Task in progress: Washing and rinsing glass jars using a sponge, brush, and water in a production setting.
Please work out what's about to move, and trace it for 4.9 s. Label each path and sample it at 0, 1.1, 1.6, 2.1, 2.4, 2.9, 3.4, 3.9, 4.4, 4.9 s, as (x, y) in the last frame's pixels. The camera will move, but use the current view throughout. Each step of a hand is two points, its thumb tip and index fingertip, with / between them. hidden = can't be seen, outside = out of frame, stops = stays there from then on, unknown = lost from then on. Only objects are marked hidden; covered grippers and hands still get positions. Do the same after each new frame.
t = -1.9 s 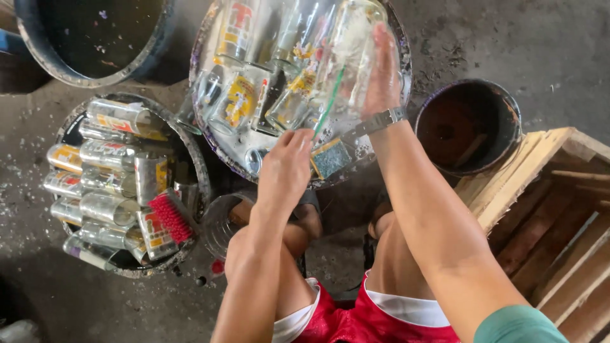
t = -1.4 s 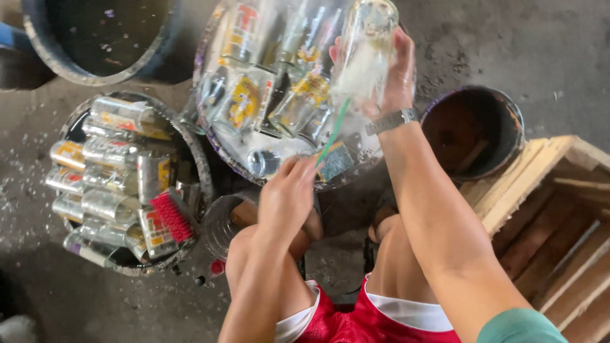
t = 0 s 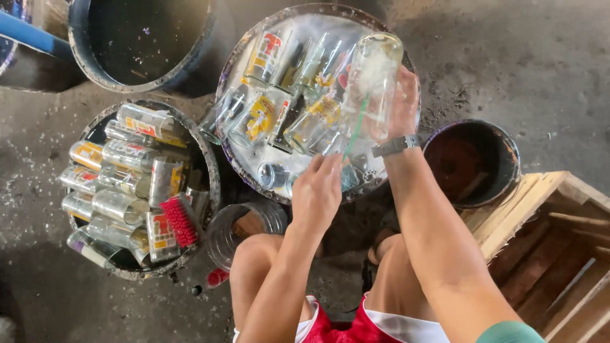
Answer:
clear unlabeled glass jar: (370, 86) (381, 75) (387, 70) (381, 74) (377, 84) (390, 77) (398, 70) (388, 81) stops
green-handled white bottle brush: (361, 114) (357, 163) (357, 165) (365, 139) (366, 139) (373, 157) (357, 166) (363, 105) (372, 105) (372, 112)
left hand: (340, 169)/(343, 163) (334, 215)/(340, 208) (332, 220)/(342, 212) (346, 198)/(354, 188) (347, 191)/(352, 184) (349, 216)/(360, 208) (344, 224)/(354, 221) (342, 163)/(354, 165) (336, 157)/(343, 158) (344, 161)/(347, 161)
right hand: (403, 64)/(364, 56) (412, 63)/(400, 55) (418, 57)/(400, 51) (411, 55)/(384, 51) (405, 57)/(388, 61) (425, 59)/(407, 51) (428, 56)/(425, 47) (422, 66)/(375, 51) (426, 53)/(401, 51) (422, 53)/(424, 52)

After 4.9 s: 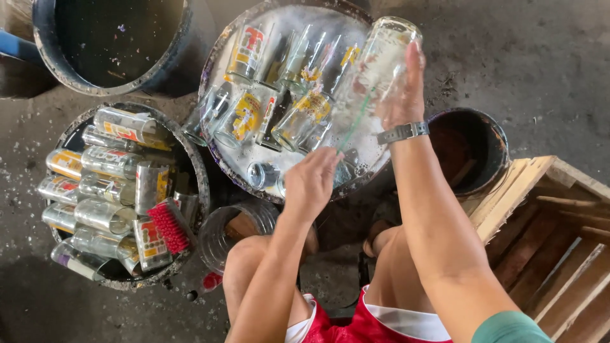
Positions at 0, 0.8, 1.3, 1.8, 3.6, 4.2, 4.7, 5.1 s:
clear unlabeled glass jar: (377, 72) (384, 62) (385, 65) (399, 66) hidden (447, 163) (444, 159) (452, 152)
green-handled white bottle brush: (362, 107) (359, 100) (356, 108) (307, 132) (294, 114) (301, 118) (311, 117) (316, 121)
left hand: (336, 158)/(339, 158) (340, 156)/(348, 166) (329, 156)/(336, 162) (286, 185)/(297, 193) (279, 159)/(287, 164) (285, 158)/(290, 164) (291, 162)/(297, 166) (294, 168)/(300, 173)
right hand: (412, 44)/(411, 43) (429, 41)/(388, 29) (432, 48)/(397, 28) (412, 48)/(426, 30) (451, 173)/(451, 174) (442, 163)/(443, 163) (468, 148)/(457, 148) (474, 138)/(469, 143)

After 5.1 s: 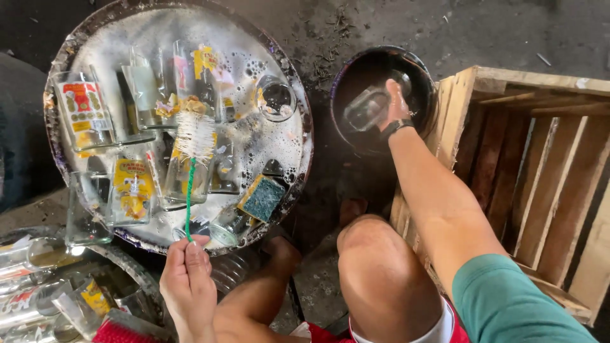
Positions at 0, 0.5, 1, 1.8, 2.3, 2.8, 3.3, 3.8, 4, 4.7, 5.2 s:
clear unlabeled glass jar: (376, 103) (391, 82) (372, 91) (368, 94) (365, 96) (412, 74) (454, 90) (585, 121) outside (500, 120) (496, 116)
green-handled white bottle brush: (192, 171) (194, 173) (207, 169) (214, 163) (221, 165) (217, 176) (219, 185) (214, 181) (216, 183) (220, 178) (226, 181)
left hand: (193, 244)/(207, 241) (195, 248)/(208, 243) (202, 240)/(215, 235) (207, 232)/(218, 227) (212, 238)/(223, 234) (209, 246)/(223, 241) (210, 247)/(224, 242) (205, 246)/(218, 240) (208, 249)/(220, 246) (211, 244)/(220, 240) (221, 238)/(226, 237)
right hand: (389, 79)/(389, 84) (379, 80)/(407, 54) (375, 91)/(389, 98) (361, 106)/(361, 108) (376, 82)/(378, 90) (406, 70)/(443, 47) (458, 73)/(509, 31) outside outside (478, 129)/(520, 109) (499, 119)/(514, 107)

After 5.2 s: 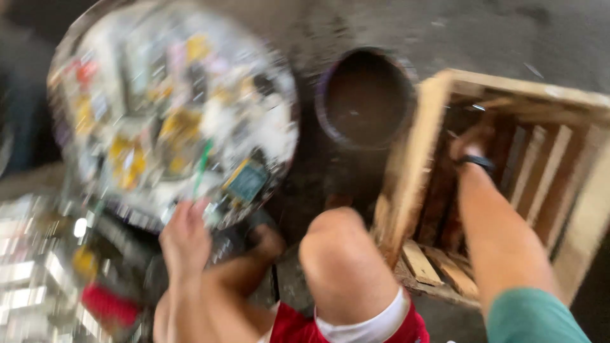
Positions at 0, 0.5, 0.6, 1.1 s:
clear unlabeled glass jar: (472, 119) (458, 135) (458, 135) hidden
green-handled white bottle brush: (205, 154) (217, 177) (216, 178) (152, 249)
left hand: (196, 207)/(202, 208) (207, 207)/(210, 214) (205, 206)/(208, 208) (101, 265)/(98, 258)
right hand: (474, 122)/(490, 113) (492, 152)/(522, 140) (494, 157)/(510, 143) outside/(608, 27)

